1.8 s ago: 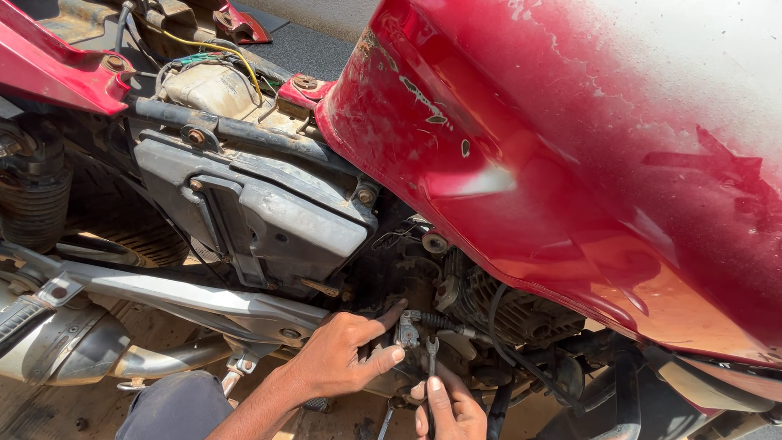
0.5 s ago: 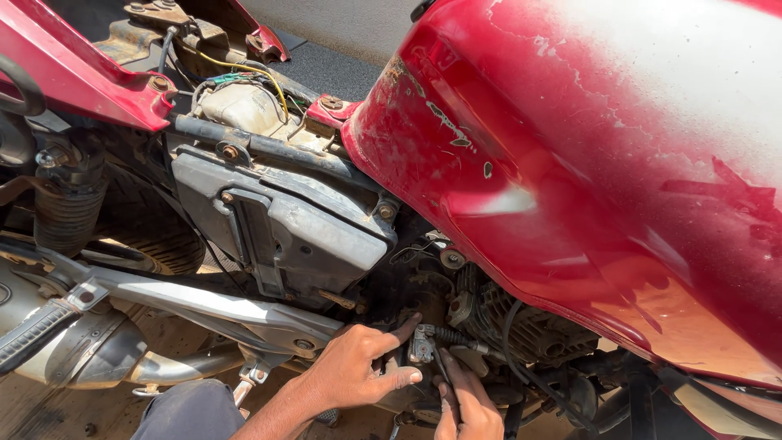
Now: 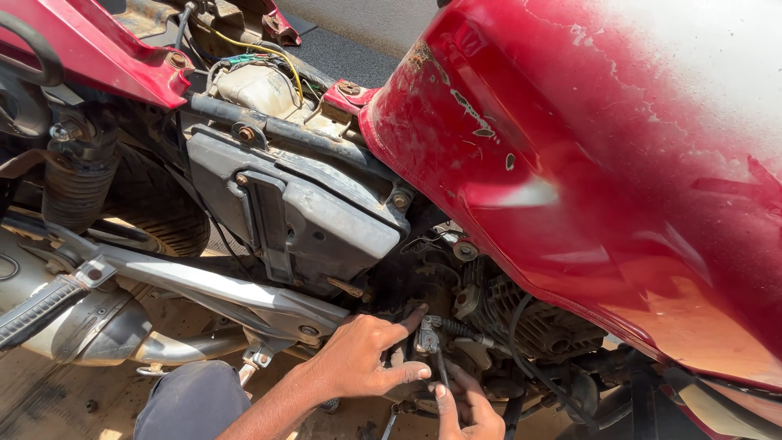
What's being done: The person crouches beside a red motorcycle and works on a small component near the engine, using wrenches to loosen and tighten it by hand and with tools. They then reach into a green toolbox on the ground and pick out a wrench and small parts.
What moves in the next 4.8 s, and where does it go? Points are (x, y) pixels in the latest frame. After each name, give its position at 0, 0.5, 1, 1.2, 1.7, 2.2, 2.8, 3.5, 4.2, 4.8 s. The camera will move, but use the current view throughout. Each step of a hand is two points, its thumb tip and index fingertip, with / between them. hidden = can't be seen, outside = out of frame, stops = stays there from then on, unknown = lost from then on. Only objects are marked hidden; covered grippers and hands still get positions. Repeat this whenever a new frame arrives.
silver open-end wrench: (442, 373) (418, 394) (391, 387) (389, 384) (362, 370) (355, 329) (364, 326) (363, 316) stops
left hand: (426, 376)/(382, 359) (423, 369)/(403, 336) (390, 387)/(350, 376) (370, 431)/(353, 406) (335, 377)/(316, 380) (337, 332)/(334, 330) (349, 328)/(347, 333) (364, 312)/(362, 306) (348, 300)/(344, 312) (348, 302)/(335, 318)
right hand: (442, 388)/(450, 364) (418, 398)/(420, 386) (389, 390)/(389, 372) (386, 393)/(384, 374) (382, 391)/(376, 377) (385, 395)/(378, 385) (381, 403)/(372, 399) (386, 403)/(377, 400) (417, 355)/(430, 338) (407, 355)/(430, 329)

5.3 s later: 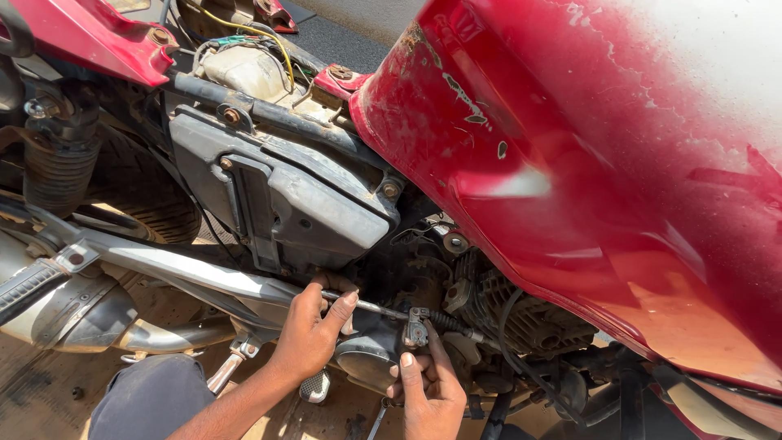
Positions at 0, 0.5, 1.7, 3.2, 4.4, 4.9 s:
silver open-end wrench: (364, 304) (361, 311) (366, 317) (365, 321) (326, 334) outside
left hand: (354, 296)/(333, 316) (347, 318)/(327, 310) (360, 328)/(332, 328) (363, 329)/(352, 319) (304, 337)/(285, 332) outside
right hand: (407, 355)/(430, 327) (402, 366)/(427, 327) (401, 370)/(429, 331) (428, 351)/(437, 338) (444, 382)/(436, 388) outside

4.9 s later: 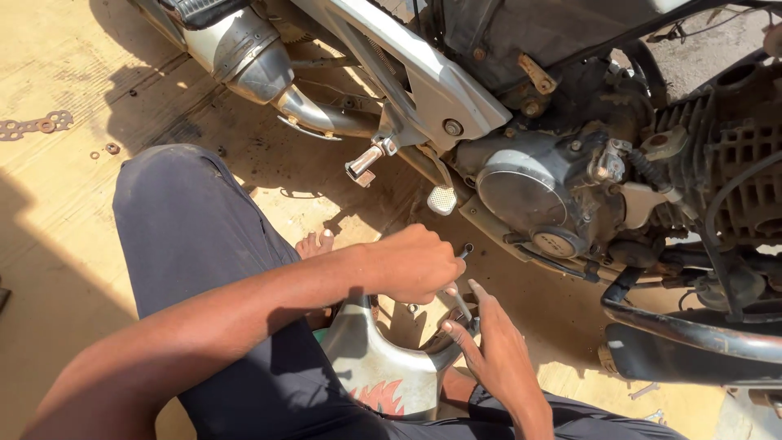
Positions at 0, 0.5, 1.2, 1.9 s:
silver open-end wrench: (457, 299) (544, 300) (575, 288) (565, 268)
long ring spanner: (463, 254) (448, 277) (480, 258) (518, 252)
left hand: (442, 289)/(433, 272) (403, 318)/(403, 309) (469, 301)/(480, 288) (532, 293)/(539, 279)
right hand: (449, 320)/(475, 285) (538, 327)/(546, 315) (574, 296)/(575, 293) (550, 272)/(529, 276)

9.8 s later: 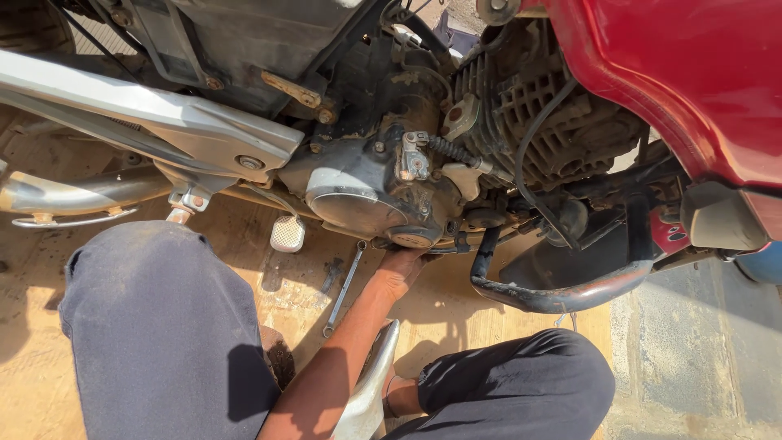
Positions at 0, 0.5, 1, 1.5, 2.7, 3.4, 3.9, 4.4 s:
silver open-end wrench: hidden (549, 351) (465, 307) (445, 255) (453, 240) (518, 279) (497, 270) (483, 265)
long ring spanner: (345, 288) (345, 288) (345, 288) (345, 288) (345, 288) (375, 244) stops
left hand: (430, 242)/(429, 227) (429, 240)/(427, 229) (421, 241)/(422, 233) (413, 230)/(415, 226) (410, 217)/(415, 207) (379, 284)/(361, 274) (367, 298)/(360, 275) (367, 299)/(365, 268)

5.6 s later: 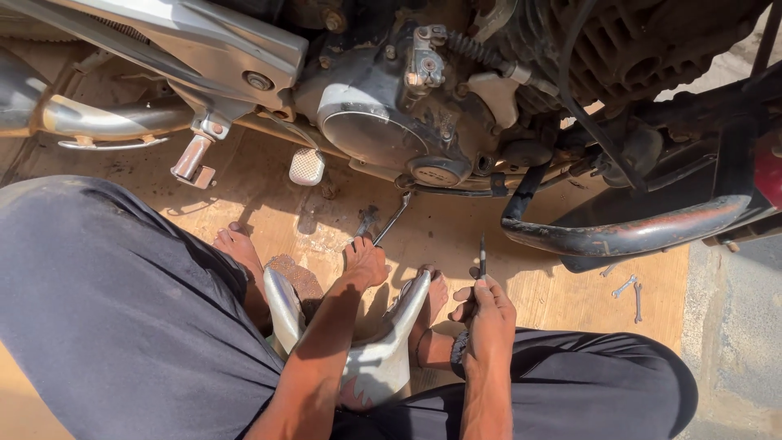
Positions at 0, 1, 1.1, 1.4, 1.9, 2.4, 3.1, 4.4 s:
silver open-end wrench: (481, 265) (445, 271) (443, 270) (437, 274) (443, 279) (431, 287) (415, 291) (304, 330)
long ring spanner: (390, 225) (301, 215) (297, 215) (289, 228) (294, 228) (279, 292) stops
flat notched multi-spanner: (367, 221) (367, 221) (367, 221) (367, 221) (367, 221) (376, 267) (415, 298) (482, 189)
left hand: (391, 269)/(376, 258) (333, 242)/(313, 236) (335, 247)/(317, 240) (333, 263)/(334, 261) (340, 268)/(339, 265) (362, 287)/(361, 283) (410, 311)/(388, 303) (405, 132)/(384, 116)
right hand: (482, 282)/(470, 273) (452, 287)/(442, 283) (449, 287)/(439, 283) (444, 292)/(435, 288) (450, 295)/(439, 295) (437, 294)/(428, 292) (432, 290)/(423, 295) (480, 217)/(493, 200)

